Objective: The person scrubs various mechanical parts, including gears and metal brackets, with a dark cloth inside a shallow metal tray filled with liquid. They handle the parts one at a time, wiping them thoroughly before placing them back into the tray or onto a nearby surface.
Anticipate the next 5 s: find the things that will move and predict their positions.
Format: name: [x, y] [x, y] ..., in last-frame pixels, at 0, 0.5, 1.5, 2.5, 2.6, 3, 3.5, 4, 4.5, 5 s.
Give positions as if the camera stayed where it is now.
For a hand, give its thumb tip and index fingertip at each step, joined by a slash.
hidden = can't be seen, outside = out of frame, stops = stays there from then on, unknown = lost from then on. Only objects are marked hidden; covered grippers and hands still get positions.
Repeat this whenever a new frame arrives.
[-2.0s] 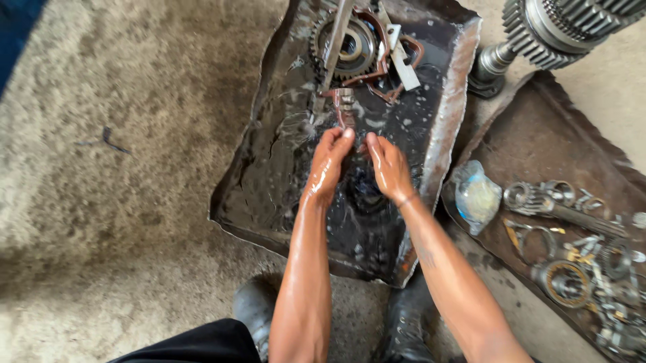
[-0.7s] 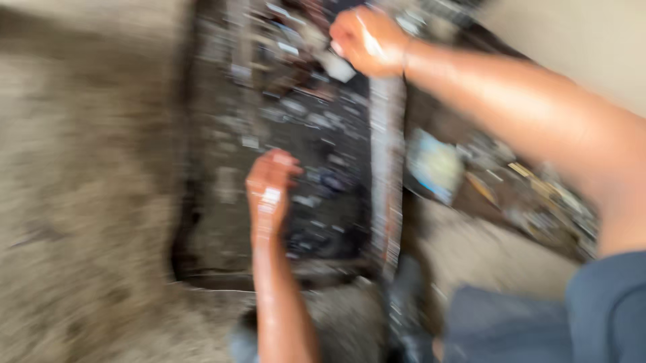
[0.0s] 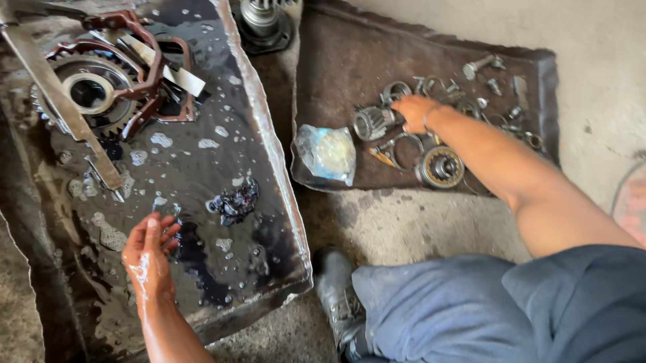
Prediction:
splined steel gear shaft: [406, 115] [408, 121] [99, 238] [148, 203] [155, 202] [148, 200] [133, 216] [138, 215] [143, 212] [154, 204]
dark wet cloth: [234, 202] [234, 202] [234, 202] [234, 202] [201, 219] [115, 259] [93, 259] [193, 209] [116, 260] [119, 255]
left hand: [153, 221]/[159, 215] [161, 214]/[165, 208] [92, 280]/[83, 278] [162, 257]/[102, 244] [167, 255]/[102, 239] [148, 264]/[95, 253] [161, 260]/[73, 261] [166, 257]/[75, 249] [172, 266]/[113, 254] [176, 277]/[119, 265]
right hand: [404, 125]/[393, 104] [403, 144]/[392, 125] [177, 212]/[156, 212] [194, 227]/[183, 196] [199, 238]/[183, 217] [132, 270]/[117, 253] [101, 269]/[103, 257] [198, 219]/[186, 197] [142, 259]/[124, 246] [127, 251]/[133, 243]

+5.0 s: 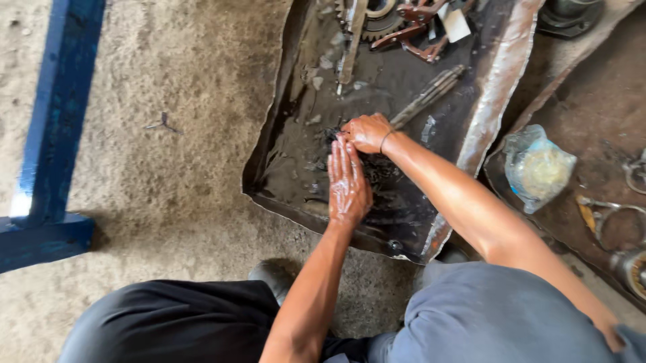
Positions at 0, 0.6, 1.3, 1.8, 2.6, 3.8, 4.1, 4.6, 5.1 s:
splined steel gear shaft: [404, 117] [398, 118] [402, 110] [391, 121] [413, 108] [411, 134] [419, 119] [399, 133] [408, 124]
dark wet cloth: [336, 136] [406, 151] [355, 130] [400, 94] [371, 124] [431, 98] [393, 114] [402, 107] [371, 134]
left hand: [363, 179]/[347, 143] [363, 173]/[337, 125] [358, 164]/[343, 129] [357, 166]/[349, 130] [368, 170]/[355, 135] [386, 184]/[366, 154] [382, 183]/[362, 153] [378, 174]/[359, 139] [366, 167]/[350, 137]
right hand: [344, 137]/[347, 135] [418, 151]/[422, 138] [360, 141]/[356, 126] [401, 104]/[401, 101] [382, 132]/[377, 123] [441, 94]/[440, 88] [388, 141]/[387, 130] [409, 119]/[407, 101] [371, 158]/[369, 131]

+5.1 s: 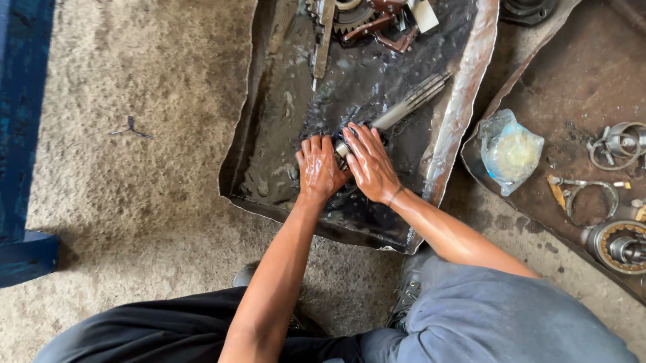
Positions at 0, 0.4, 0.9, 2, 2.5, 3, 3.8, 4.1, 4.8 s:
splined steel gear shaft: [386, 120] [391, 118] [396, 123] [399, 125] [384, 116] [402, 124] [390, 130] [370, 106] [386, 112]
dark wet cloth: [349, 133] [354, 139] [346, 135] [347, 147] [341, 138] [349, 142] [371, 141] [352, 121] [331, 123]
left hand: [348, 166]/[329, 138] [348, 172]/[333, 144] [353, 181]/[338, 153] [364, 182]/[344, 153] [348, 168]/[327, 137] [369, 182]/[348, 150] [361, 187]/[340, 164] [332, 158]/[312, 125] [341, 169]/[327, 142]
right hand: [351, 157]/[346, 130] [362, 152]/[349, 132] [342, 133]/[351, 131] [348, 138]/[356, 137] [358, 154]/[349, 141] [349, 136]/[353, 130] [389, 145]/[365, 132] [367, 125]/[346, 105] [334, 128]/[340, 116]

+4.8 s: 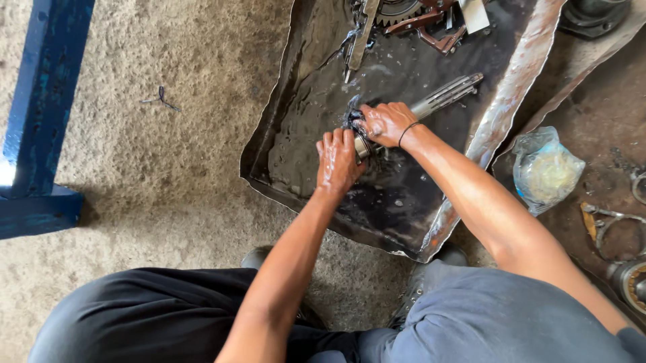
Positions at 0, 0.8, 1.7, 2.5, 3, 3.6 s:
splined steel gear shaft: [416, 112] [413, 114] [399, 114] [403, 120] [409, 122] [397, 127]
dark wet cloth: [356, 117] [367, 135] [423, 116] [405, 133] [388, 135] [397, 156]
left hand: [361, 165]/[351, 136] [360, 161]/[347, 132] [366, 152]/[344, 128] [365, 165]/[351, 136] [366, 165]/[354, 135] [358, 168]/[348, 141]
right hand: [360, 122]/[366, 110] [380, 140]/[367, 121] [418, 140]/[438, 112] [403, 137]/[411, 126] [386, 144]/[389, 127] [397, 172]/[389, 156]

